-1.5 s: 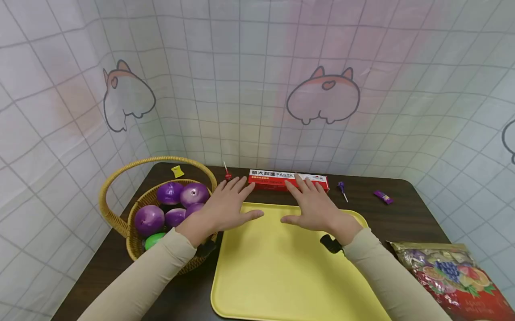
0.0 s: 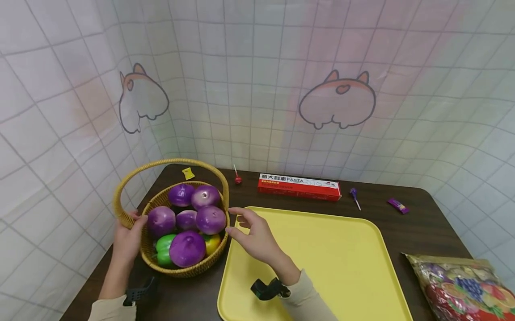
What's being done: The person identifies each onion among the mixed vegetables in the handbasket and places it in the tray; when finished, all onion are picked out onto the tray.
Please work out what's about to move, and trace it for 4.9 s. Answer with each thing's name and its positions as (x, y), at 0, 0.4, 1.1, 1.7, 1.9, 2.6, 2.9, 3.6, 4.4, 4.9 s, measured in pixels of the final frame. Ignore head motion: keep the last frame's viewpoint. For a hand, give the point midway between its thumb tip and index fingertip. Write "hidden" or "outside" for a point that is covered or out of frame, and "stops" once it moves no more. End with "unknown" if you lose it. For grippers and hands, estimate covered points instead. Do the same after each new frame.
purple onion: (188, 249) (188, 249) (190, 248) (191, 248) (196, 245) (255, 206) (266, 205) (257, 219) (250, 220) (250, 219)
right hand: (229, 217) (217, 220) (192, 247) (191, 244) (195, 241) (251, 203) (261, 201) (257, 215) (251, 218) (252, 215)

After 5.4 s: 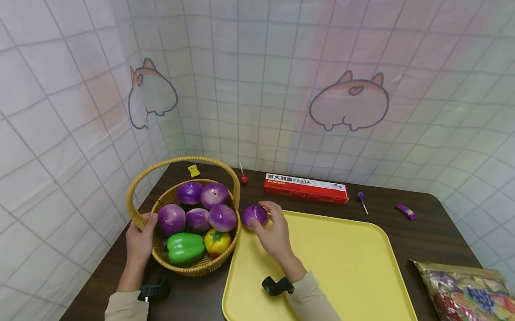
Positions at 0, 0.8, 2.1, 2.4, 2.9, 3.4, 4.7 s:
purple and white onion: (222, 218) (223, 218) (227, 223) (233, 220) (254, 216) (288, 209) (292, 220)
right hand: (254, 210) (222, 214) (223, 216) (229, 217) (250, 213) (284, 207) (291, 215)

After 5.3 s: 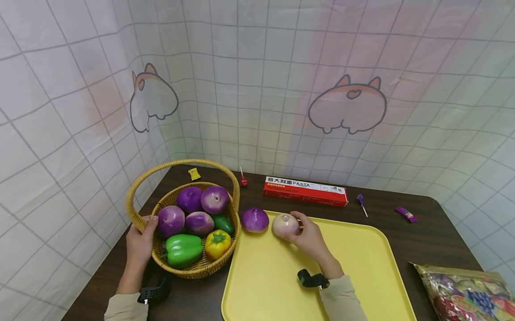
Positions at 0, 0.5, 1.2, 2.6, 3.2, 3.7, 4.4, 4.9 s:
right hand: (285, 221) (284, 221) (287, 210) (206, 213) (196, 217) (195, 218) (195, 215) (204, 218)

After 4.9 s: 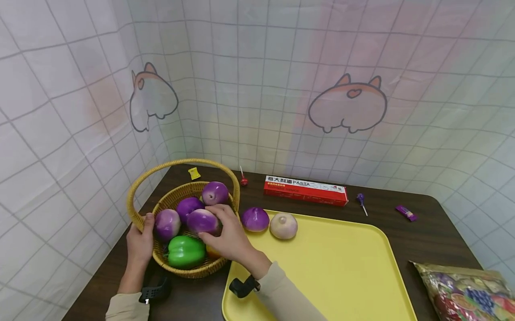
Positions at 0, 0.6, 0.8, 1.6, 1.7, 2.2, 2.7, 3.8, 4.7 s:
purple and white onion: (202, 222) (232, 221) (246, 221) (303, 218) (309, 216) (327, 217) (323, 224) (313, 230) (314, 231)
right hand: (204, 218) (232, 220) (244, 220) (303, 212) (308, 210) (324, 212) (320, 217) (310, 224) (319, 213)

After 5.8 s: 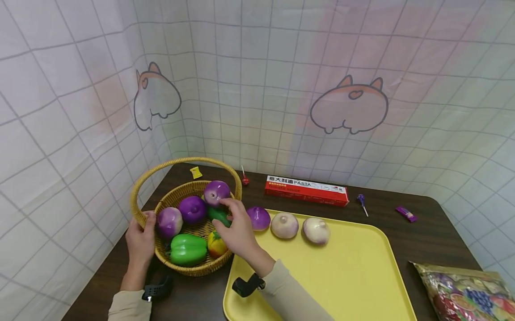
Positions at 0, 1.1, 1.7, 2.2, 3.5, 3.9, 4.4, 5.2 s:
purple and white onion: (216, 193) (210, 198) (210, 205) (212, 212) (274, 224) (281, 232) (275, 238) (258, 252)
right hand: (218, 208) (209, 192) (208, 201) (210, 207) (273, 217) (279, 226) (274, 233) (260, 247)

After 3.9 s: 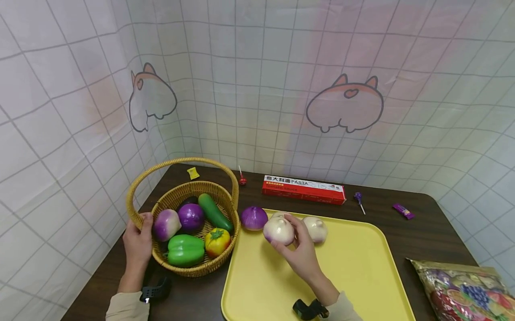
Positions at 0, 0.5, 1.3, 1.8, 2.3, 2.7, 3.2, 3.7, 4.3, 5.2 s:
purple and white onion: (278, 231) (272, 237) (256, 252) (254, 248) stops
right hand: (277, 226) (272, 232) (257, 247) (254, 244) (255, 244) (259, 241) (252, 230) (199, 223) (178, 213) (168, 221)

